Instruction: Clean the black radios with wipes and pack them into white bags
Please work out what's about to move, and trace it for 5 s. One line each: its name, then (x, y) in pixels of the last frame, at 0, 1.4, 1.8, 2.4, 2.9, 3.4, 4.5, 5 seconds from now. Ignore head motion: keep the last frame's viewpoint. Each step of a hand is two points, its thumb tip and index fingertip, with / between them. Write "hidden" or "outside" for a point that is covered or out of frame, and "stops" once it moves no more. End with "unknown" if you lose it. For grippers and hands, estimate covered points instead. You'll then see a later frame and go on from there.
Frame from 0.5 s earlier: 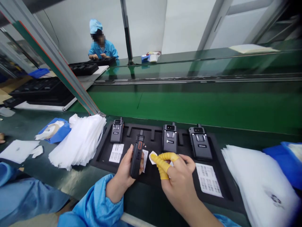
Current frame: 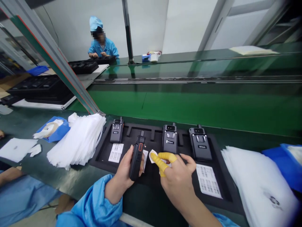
black radio: (117, 131) (117, 131) (117, 131) (117, 131) (117, 130) (122, 138) (149, 164) (128, 145)
black radio: (137, 158) (140, 157) (137, 153) (142, 132) stops
small white wipe: (153, 156) (146, 167) (147, 183) (155, 180) (160, 177) (162, 176) (163, 173) (167, 178)
left hand: (134, 143)/(144, 147) (138, 146)/(141, 149) (133, 143)/(140, 147) (139, 130)/(138, 126) (125, 138)/(115, 123) (132, 149)/(118, 130) (160, 189)/(146, 149) (134, 152)/(130, 138)
right hand: (165, 165)/(151, 160) (160, 173)/(146, 165) (162, 190)/(147, 183) unknown

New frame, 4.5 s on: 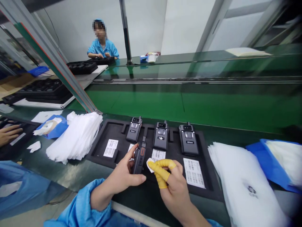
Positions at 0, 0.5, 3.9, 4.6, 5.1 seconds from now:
black radio: (139, 158) (120, 141) (113, 127) stops
black radio: (161, 136) (161, 136) (151, 154) (143, 150) (138, 150)
small white wipe: (150, 165) (154, 170) (168, 159) (164, 153) (162, 152)
left hand: (147, 178)/(138, 145) (125, 146)/(123, 134) (154, 170)/(141, 134) (148, 167)/(134, 131) (136, 147)/(133, 130)
right hand: (162, 174)/(150, 162) (165, 179)/(154, 170) (178, 169)/(166, 158) (173, 164)/(160, 156) (175, 163)/(163, 155)

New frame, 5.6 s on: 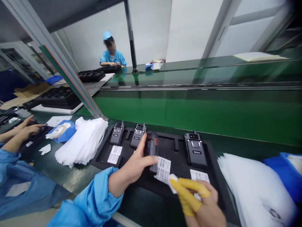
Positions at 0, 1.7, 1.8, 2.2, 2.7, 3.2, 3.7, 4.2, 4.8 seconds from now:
black radio: (153, 151) (164, 140) stops
black radio: (195, 149) (152, 160) (152, 162) (151, 167) (146, 167) (147, 166) (140, 158) stops
small white wipe: (173, 183) (195, 177) (186, 175) (151, 180) (168, 171) (163, 166) (176, 165) (179, 164) (155, 178)
left hand: (158, 153)/(146, 134) (158, 183)/(148, 141) unknown
right hand: (178, 195)/(167, 186) (200, 189)/(196, 179) (194, 188)/(187, 177) (166, 187)/(150, 175) (179, 180)/(164, 168) (174, 175)/(159, 165) (183, 177)/(176, 167) (187, 177)/(181, 167) (173, 182)/(158, 170)

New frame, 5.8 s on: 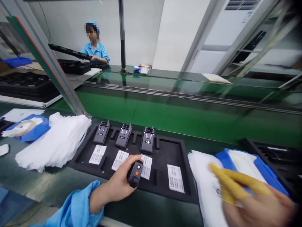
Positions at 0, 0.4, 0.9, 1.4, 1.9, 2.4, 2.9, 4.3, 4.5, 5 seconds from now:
black radio: (135, 173) (137, 180) (140, 178) (138, 179) (133, 181) (133, 180) (134, 180) (134, 158) (136, 163) (121, 168)
small white wipe: (212, 185) (147, 174) (146, 174) (146, 170) (150, 170) (150, 171) (152, 171) (252, 203) (214, 193) (156, 170)
left hand: (135, 180)/(142, 158) (136, 183)/(146, 164) (141, 183)/(149, 165) (138, 182)/(146, 165) (134, 183)/(140, 166) (133, 183)/(141, 166) (134, 182)/(142, 166) (143, 155)/(143, 141) (132, 172)/(136, 152) (154, 174)/(153, 170)

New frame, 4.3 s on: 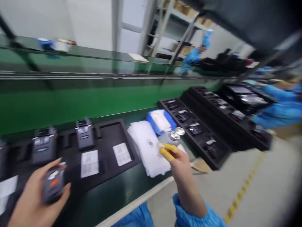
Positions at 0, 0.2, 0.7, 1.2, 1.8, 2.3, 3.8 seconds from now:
black radio: (54, 183) (66, 184) outside stops
small white wipe: (160, 148) (143, 156) (90, 176) (83, 179) (72, 195) (87, 189) (76, 191)
left hand: (74, 167)/(70, 150) (68, 195)/(68, 168) (88, 182)/(87, 178) (66, 177)/(66, 187) (69, 180)/(70, 189) (75, 202)/(81, 200) (67, 200)/(71, 191)
right hand: (160, 151)/(159, 148) (144, 159)/(144, 153) (94, 173)/(92, 168) (99, 163)/(98, 162) (86, 188)/(84, 186) (100, 163)/(103, 159) (86, 192)/(86, 175)

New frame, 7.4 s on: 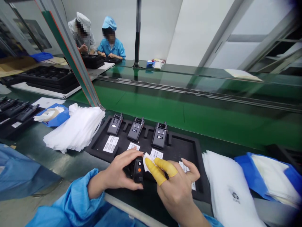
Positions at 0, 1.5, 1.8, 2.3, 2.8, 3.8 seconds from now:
black radio: (159, 136) (159, 136) (159, 136) (159, 136) (164, 127) (151, 168)
black radio: (137, 170) (145, 165) (182, 150) (191, 143) (188, 142) (188, 142)
small white wipe: (147, 161) (189, 166) (212, 164) (211, 164) (208, 163) (156, 162)
left hand: (142, 190)/(144, 154) (149, 179)/(147, 150) (195, 147)/(180, 126) (195, 131)/(182, 122) (165, 135)/(158, 115) (147, 173)/(160, 157)
right hand: (163, 172)/(147, 166) (200, 180)/(191, 178) (216, 176)/(213, 166) (216, 175)/(213, 166) (212, 174)/(210, 165) (175, 178)/(159, 172)

